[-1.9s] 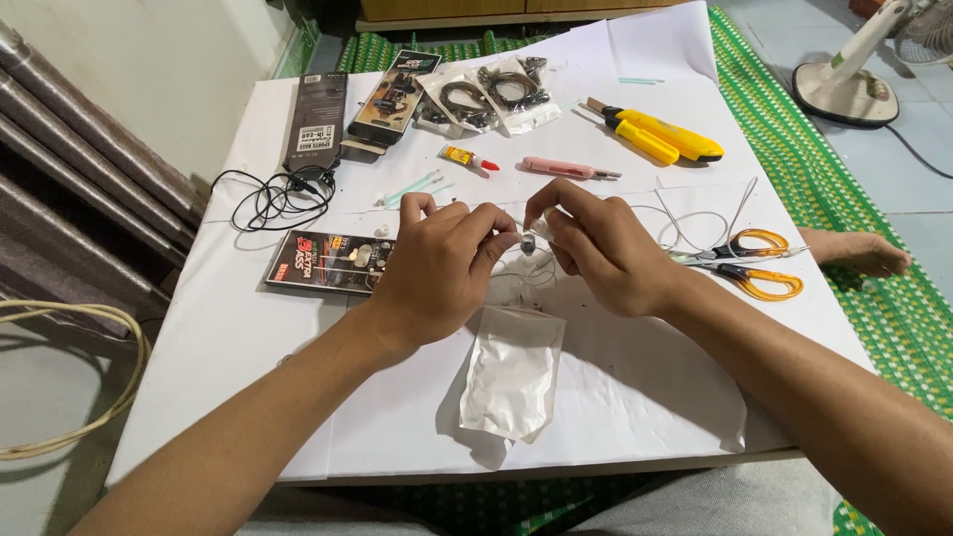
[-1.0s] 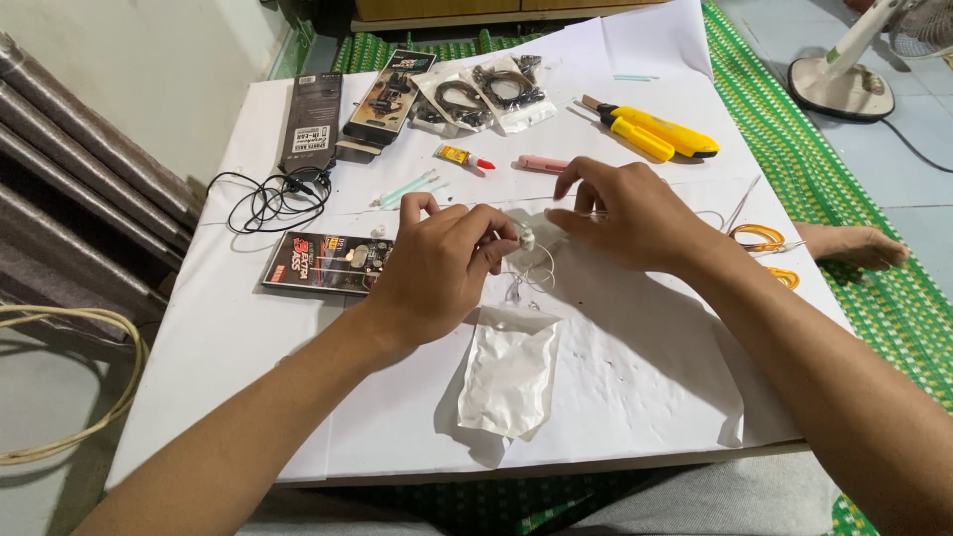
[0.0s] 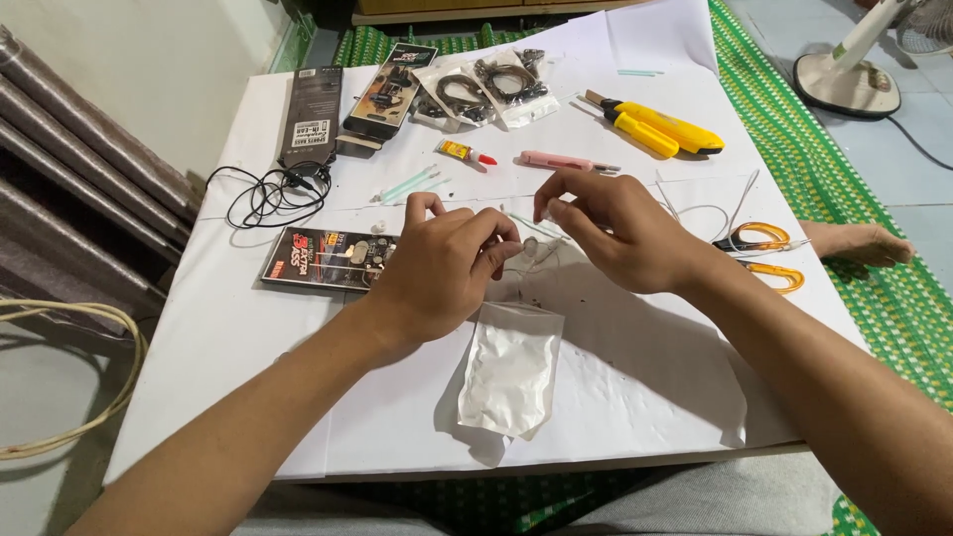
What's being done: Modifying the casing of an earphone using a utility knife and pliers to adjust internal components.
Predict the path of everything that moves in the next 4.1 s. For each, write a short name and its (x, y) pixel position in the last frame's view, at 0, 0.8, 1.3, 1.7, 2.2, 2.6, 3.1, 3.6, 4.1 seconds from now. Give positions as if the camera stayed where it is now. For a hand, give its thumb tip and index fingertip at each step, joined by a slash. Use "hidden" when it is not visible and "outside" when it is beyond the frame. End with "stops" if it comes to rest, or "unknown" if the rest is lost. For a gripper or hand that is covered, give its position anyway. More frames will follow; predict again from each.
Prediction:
white wired earphones: (529, 247) (530, 251) (513, 230) (513, 242) (509, 253) (511, 229) (499, 214) (498, 226) (497, 228)
teal cotton swab: (536, 226) hidden hidden hidden hidden (541, 172) (522, 210) (524, 216) (523, 219)
left hand: (518, 246)/(516, 243) (519, 246)/(517, 243) (504, 220)/(497, 224) (504, 226)/(497, 235) (501, 234)/(488, 249) (502, 220)/(497, 231) (488, 213)/(493, 220) stops
right hand: (563, 207)/(535, 211) (543, 228)/(528, 239) (590, 202)/(579, 185) (549, 231)/(543, 218) (565, 236)/(568, 225) (554, 198)/(545, 199) (552, 214)/(539, 219) (555, 218)/(542, 223) (553, 225)/(539, 232)

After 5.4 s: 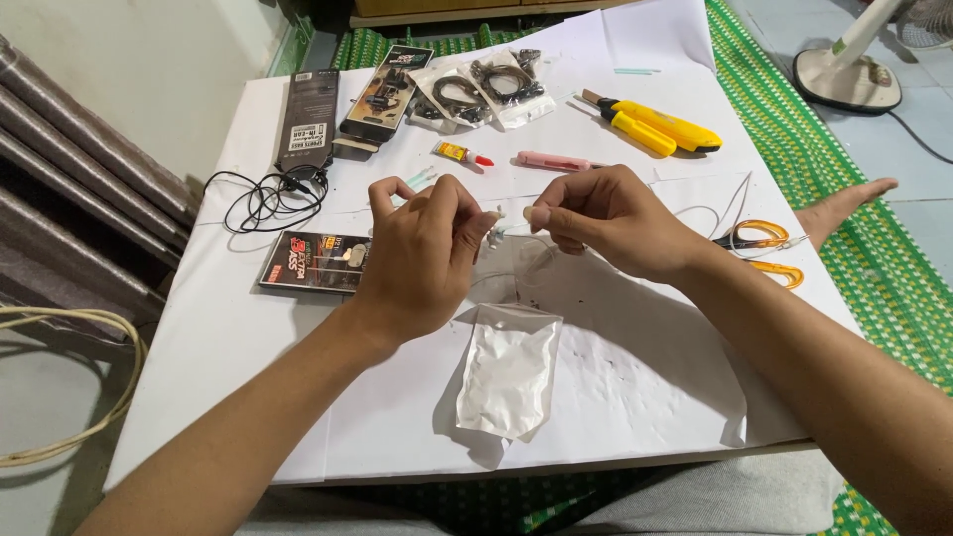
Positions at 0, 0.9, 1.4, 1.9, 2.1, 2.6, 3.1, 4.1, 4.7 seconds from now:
teal cotton swab: (517, 225) (516, 232) (519, 239) (518, 245) (518, 246) (519, 246) (515, 245) (535, 240) (527, 232)
right hand: (535, 220)/(531, 234) (532, 227)/(529, 236) (540, 256)/(536, 257) (527, 265)/(529, 274) (528, 262)/(531, 274) (525, 260)/(531, 273) (520, 257)/(527, 274) (565, 223)/(547, 220) (547, 222)/(537, 218)

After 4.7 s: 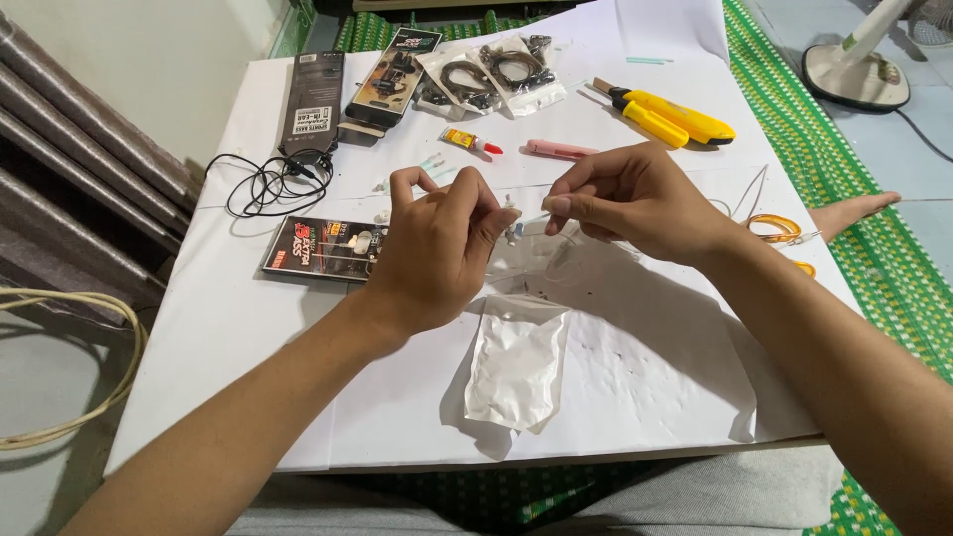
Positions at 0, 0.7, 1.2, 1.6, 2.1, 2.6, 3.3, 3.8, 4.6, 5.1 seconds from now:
teal cotton swab: (538, 222) (525, 226) hidden hidden hidden hidden hidden hidden (520, 184) (529, 219)
right hand: (559, 213)/(548, 208) (548, 233)/(534, 226) (538, 244)/(515, 251) (560, 185)/(568, 227) (538, 217)/(556, 258) (542, 213)/(563, 260) (542, 212)/(564, 257) (543, 207)/(556, 251) (556, 184)/(547, 180) (547, 215)/(532, 199)

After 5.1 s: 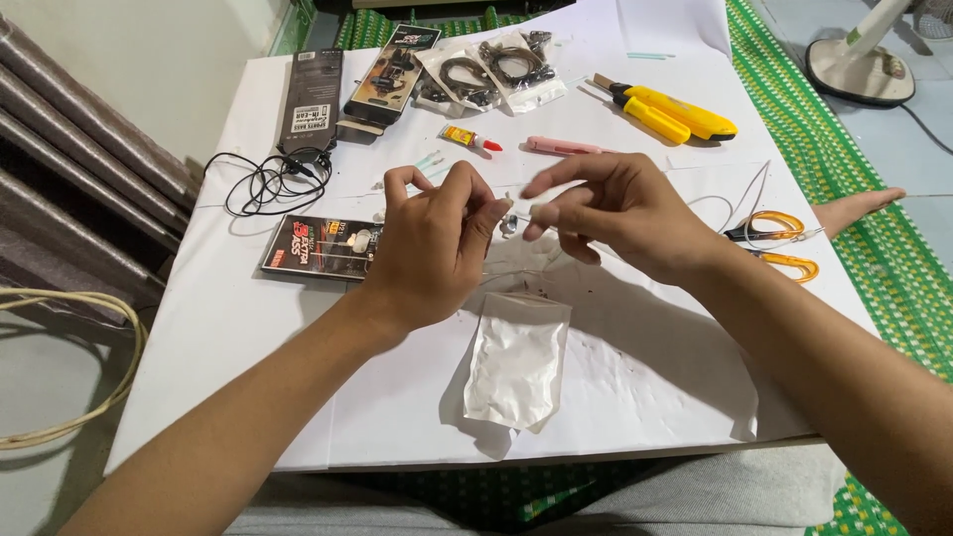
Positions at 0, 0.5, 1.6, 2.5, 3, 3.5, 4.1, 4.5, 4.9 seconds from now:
left hand: (506, 198)/(496, 211) (505, 201)/(495, 216) (511, 207)/(498, 218) (517, 216)/(498, 226) (510, 207)/(502, 218) (506, 200)/(502, 220) stops
right hand: (547, 215)/(532, 199) (535, 240)/(529, 243) (535, 239)/(529, 244) (535, 242)/(541, 245) (537, 239)/(537, 243) (532, 242)/(528, 246) (532, 240)/(531, 247) (530, 247)/(533, 256) (535, 254)/(534, 259)

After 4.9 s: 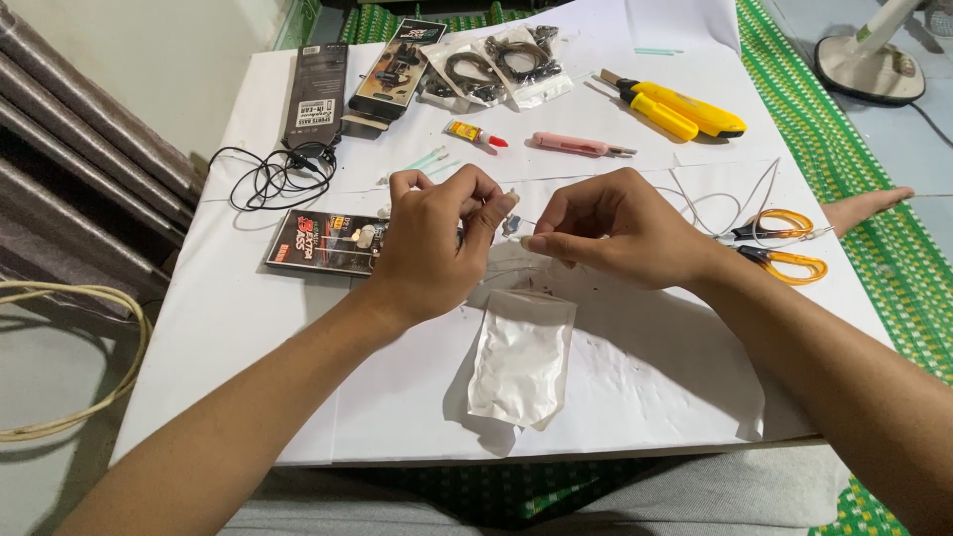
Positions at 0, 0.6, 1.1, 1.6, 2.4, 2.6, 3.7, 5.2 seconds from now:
right hand: (541, 252)/(541, 256) (547, 247)/(544, 248) (548, 237)/(544, 242) (546, 231)/(540, 236) (544, 234)/(537, 237) (543, 226)/(536, 229) (544, 228)/(537, 231) (546, 237)/(542, 244)

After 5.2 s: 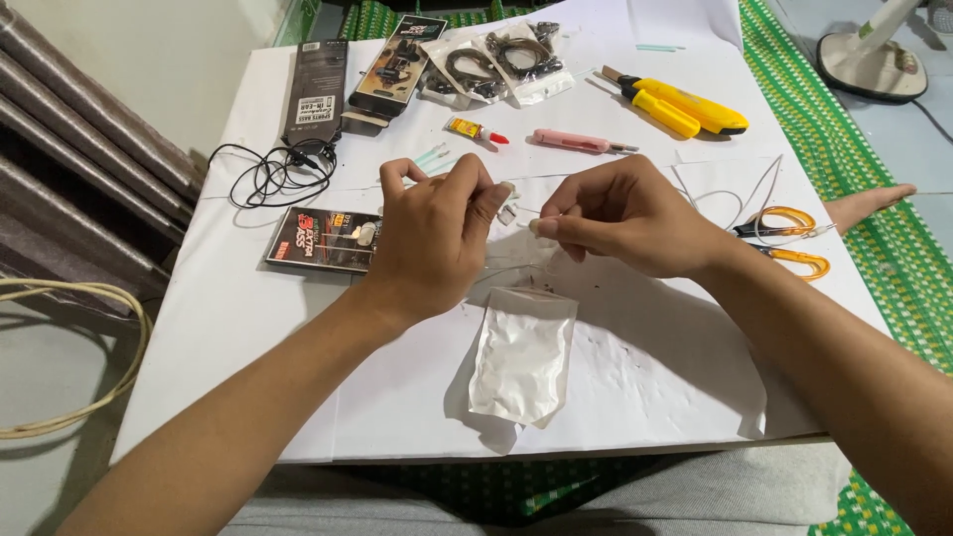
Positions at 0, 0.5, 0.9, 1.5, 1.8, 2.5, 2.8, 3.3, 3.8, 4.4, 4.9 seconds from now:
teal cotton swab: (530, 211) (518, 257) (504, 268) (504, 268) (504, 268) hidden hidden hidden hidden hidden hidden
yellow utility knife: (685, 101) (685, 101) (685, 101) (681, 102) (679, 92) (578, 132) (591, 138) (578, 181) (575, 190) (579, 195) (577, 200)
left hand: (508, 183)/(496, 206) (500, 178)/(490, 204) (492, 183)/(493, 188) (512, 208)/(521, 193) (509, 210)/(540, 193) (523, 208)/(518, 204) (512, 235)/(498, 217) (517, 235)/(513, 216) (509, 230)/(502, 221) (492, 215)/(501, 219) (492, 215)/(512, 235)
right hand: (547, 234)/(542, 241) (553, 245)/(548, 247) (659, 118)/(659, 99) (661, 134)/(685, 89) (654, 126)/(687, 94) (609, 185)/(580, 217) (592, 210)/(602, 247) (595, 244)/(612, 235) (601, 255)/(617, 229) (597, 260)/(611, 231) (587, 268)/(606, 234)

